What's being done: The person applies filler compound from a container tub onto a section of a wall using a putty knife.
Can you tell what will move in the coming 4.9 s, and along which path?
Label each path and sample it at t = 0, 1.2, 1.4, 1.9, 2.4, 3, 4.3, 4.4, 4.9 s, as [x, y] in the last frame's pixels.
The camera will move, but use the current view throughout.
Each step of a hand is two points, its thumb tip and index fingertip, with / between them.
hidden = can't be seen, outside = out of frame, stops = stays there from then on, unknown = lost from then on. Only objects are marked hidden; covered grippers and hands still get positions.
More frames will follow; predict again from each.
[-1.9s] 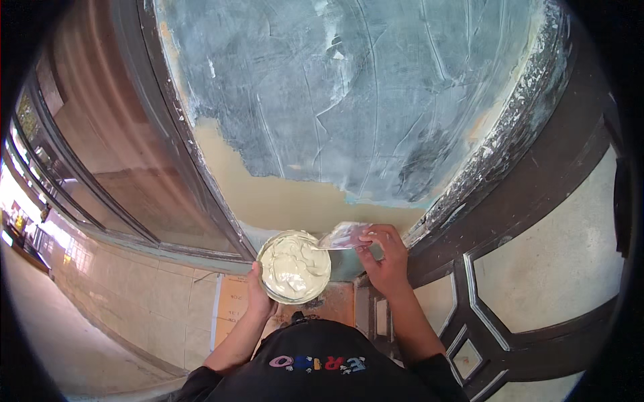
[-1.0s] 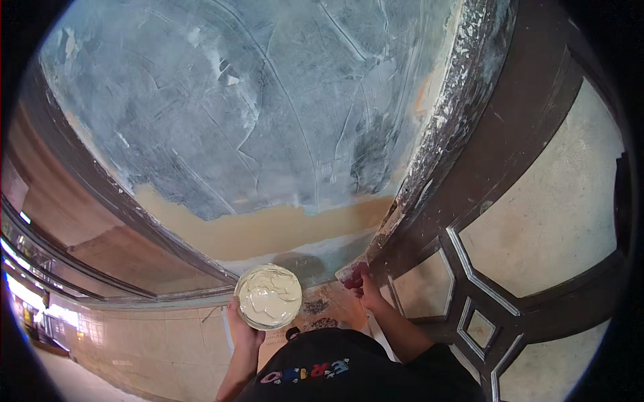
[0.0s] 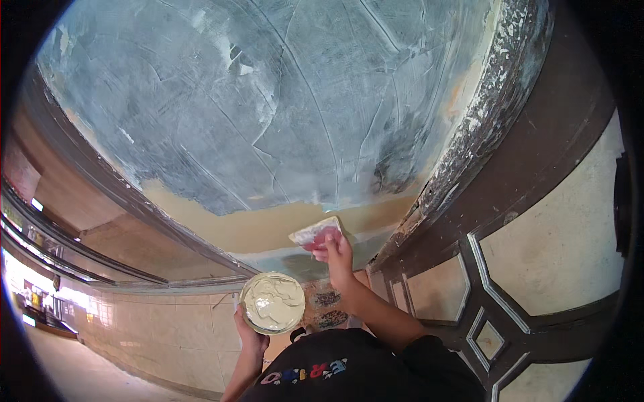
round tub of filler compound: [273, 303] [267, 302] [264, 303] [260, 306] [254, 310] [254, 312] [265, 314] [266, 315] [290, 306]
red putty knife: [318, 235] [318, 250] [299, 233] [295, 221] [303, 212] [315, 223] [291, 231] [370, 225] [366, 282]
left hand: [238, 305]/[255, 293] [232, 300]/[250, 290] [230, 300]/[248, 291] [227, 299]/[246, 293] [223, 302]/[242, 296] [223, 306]/[243, 299] [233, 306]/[254, 301] [237, 308]/[255, 303] [260, 301]/[278, 295]
right hand: [330, 235]/[327, 235] [322, 252]/[320, 252] [310, 238]/[306, 235] [308, 227]/[306, 222] [315, 219]/[312, 217] [327, 221]/[323, 221] [301, 233]/[304, 232] [374, 224]/[381, 221] [375, 277]/[373, 276]

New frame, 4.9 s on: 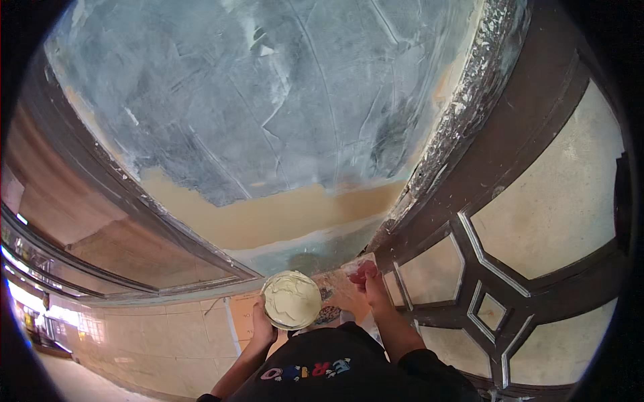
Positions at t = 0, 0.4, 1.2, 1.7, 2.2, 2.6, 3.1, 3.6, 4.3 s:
round tub of filler compound: [291, 299] [301, 299] [328, 294] [331, 296] [333, 292] [330, 293] [326, 296] [321, 298] [276, 313]
red putty knife: [360, 271] [364, 212] [373, 230] [369, 229] [363, 253] [363, 227] [368, 228] [351, 262] [287, 232]
left hand: [260, 297]/[277, 290] [269, 300]/[282, 291] [298, 297]/[307, 287] [302, 301]/[313, 291] [304, 297]/[314, 287] [301, 299]/[311, 290] [296, 302]/[306, 292] [292, 305]/[303, 294] [248, 317]/[262, 305]
right hand: [369, 266]/[366, 266] [374, 208]/[365, 209] [376, 229]/[376, 229] [376, 223]/[370, 225] [368, 251]/[367, 251] [367, 226]/[366, 227] [371, 228]/[370, 227] [358, 262]/[359, 259] [301, 236]/[297, 231]

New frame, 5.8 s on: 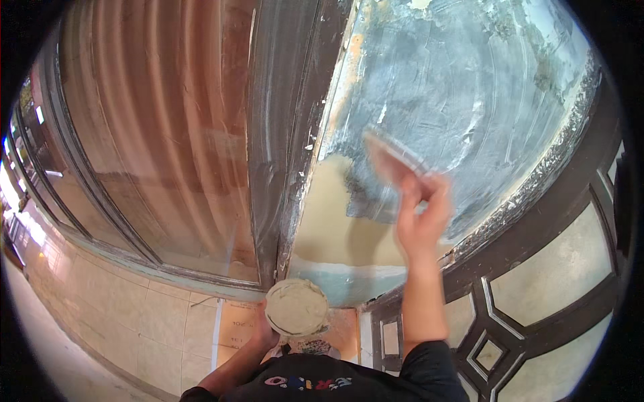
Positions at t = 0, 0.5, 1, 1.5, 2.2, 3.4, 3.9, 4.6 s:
round tub of filler compound: [296, 308] [287, 291] [300, 284] [305, 296] [285, 309] stops
red putty knife: [394, 163] [342, 266] [343, 270] [341, 260] [351, 161] [365, 137] [380, 111] [362, 141]
left hand: [266, 300]/[285, 294] [247, 285]/[271, 277] [275, 292]/[284, 277] [276, 291]/[289, 285] [257, 304]/[271, 298] stops
right hand: [408, 186]/[415, 180] [359, 278]/[354, 268] [356, 290]/[349, 276] [343, 287]/[342, 276] [369, 157]/[365, 132] [389, 140]/[385, 118] [391, 129]/[383, 96] [386, 153]/[374, 125]

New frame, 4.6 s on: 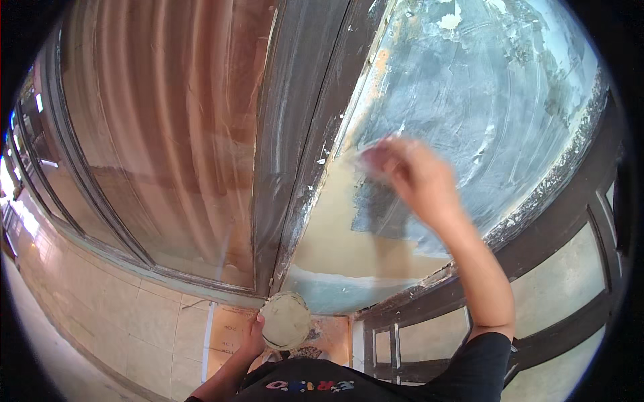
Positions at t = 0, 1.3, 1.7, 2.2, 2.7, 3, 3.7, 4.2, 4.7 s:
round tub of filler compound: [285, 321] [288, 319] [284, 322] [285, 312] [299, 299] [318, 300] [348, 325] [339, 329] [333, 328]
red putty knife: [374, 158] [399, 100] [359, 145] [364, 265] [364, 288] [366, 309] [397, 300] [393, 307] [403, 287]
left hand: [260, 313]/[269, 308] [258, 312]/[271, 307] [256, 316]/[267, 311] [249, 306]/[269, 298] [263, 297]/[279, 290] [288, 302]/[295, 290] [319, 326]/[325, 314] [307, 334]/[321, 316] [301, 330]/[315, 318]
right hand: [398, 171]/[389, 142] [428, 111]/[417, 82] [391, 157]/[374, 136] [375, 269]/[381, 260] [377, 291]/[381, 286] [377, 309]/[375, 296] [410, 299]/[407, 288] [406, 307]/[406, 300] [409, 288]/[412, 275]

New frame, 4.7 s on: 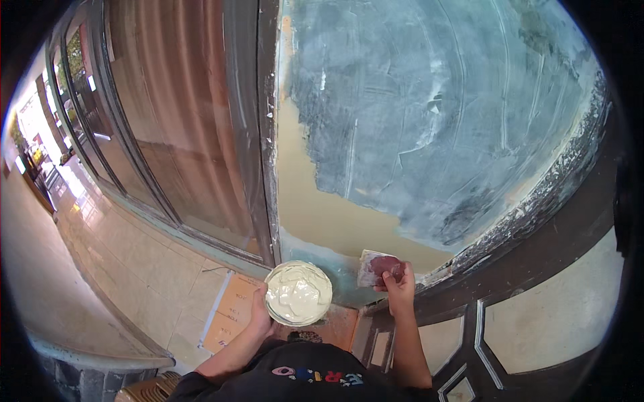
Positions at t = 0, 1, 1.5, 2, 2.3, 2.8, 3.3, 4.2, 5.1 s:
round tub of filler compound: [298, 293] [244, 271] [249, 267] [250, 265] [249, 263] [250, 264] [252, 265] [249, 265] [242, 260]
red putty knife: [380, 269] [321, 130] [293, 167] [316, 133] [296, 154] [311, 127] [340, 79] [329, 117] [305, 128]
left hand: [264, 284]/[284, 279] [213, 261]/[234, 258] [219, 255]/[240, 254] [222, 250]/[244, 252] [222, 249]/[242, 250] [224, 249]/[243, 250] [226, 251]/[246, 252] [224, 250]/[245, 253] [221, 246]/[239, 248]
right hand: [386, 272]/[393, 259] [341, 130]/[347, 120] [314, 163]/[320, 158] [327, 145]/[330, 139] [319, 154]/[320, 146] [321, 137]/[324, 128] [351, 77]/[361, 71] [343, 121]/[349, 117] [316, 146]/[319, 137]

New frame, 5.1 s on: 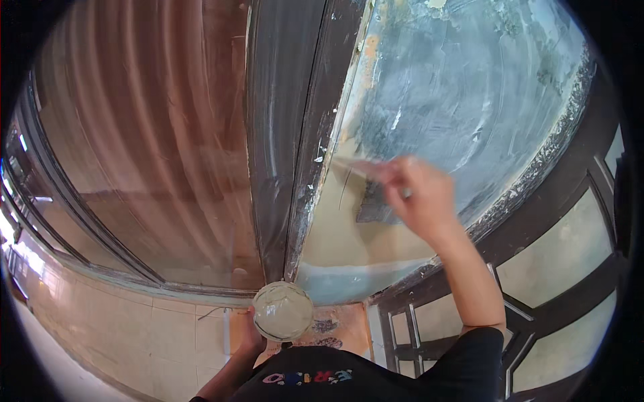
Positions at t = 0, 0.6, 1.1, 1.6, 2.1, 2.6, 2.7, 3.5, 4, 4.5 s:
round tub of filler compound: [283, 312] [279, 312] [275, 315] [271, 316] [279, 314] [268, 318] [270, 318] [275, 320] stops
red putty knife: [366, 169] [328, 246] [345, 259] [365, 247] [334, 185] [319, 264] [316, 236] [322, 214] [321, 276] [380, 159]
left hand: [255, 307]/[270, 300] [247, 306]/[266, 299] [242, 309]/[259, 302] [241, 312]/[257, 304] [249, 309]/[265, 304] [244, 315]/[256, 307] stops
right hand: [384, 189]/[390, 180] [345, 250]/[342, 243] [354, 263]/[355, 261] [375, 251]/[379, 247] [343, 201]/[337, 195] [326, 268]/[322, 265] [331, 240]/[323, 236] [336, 221]/[326, 220] [330, 280]/[332, 277] [409, 168]/[410, 158]

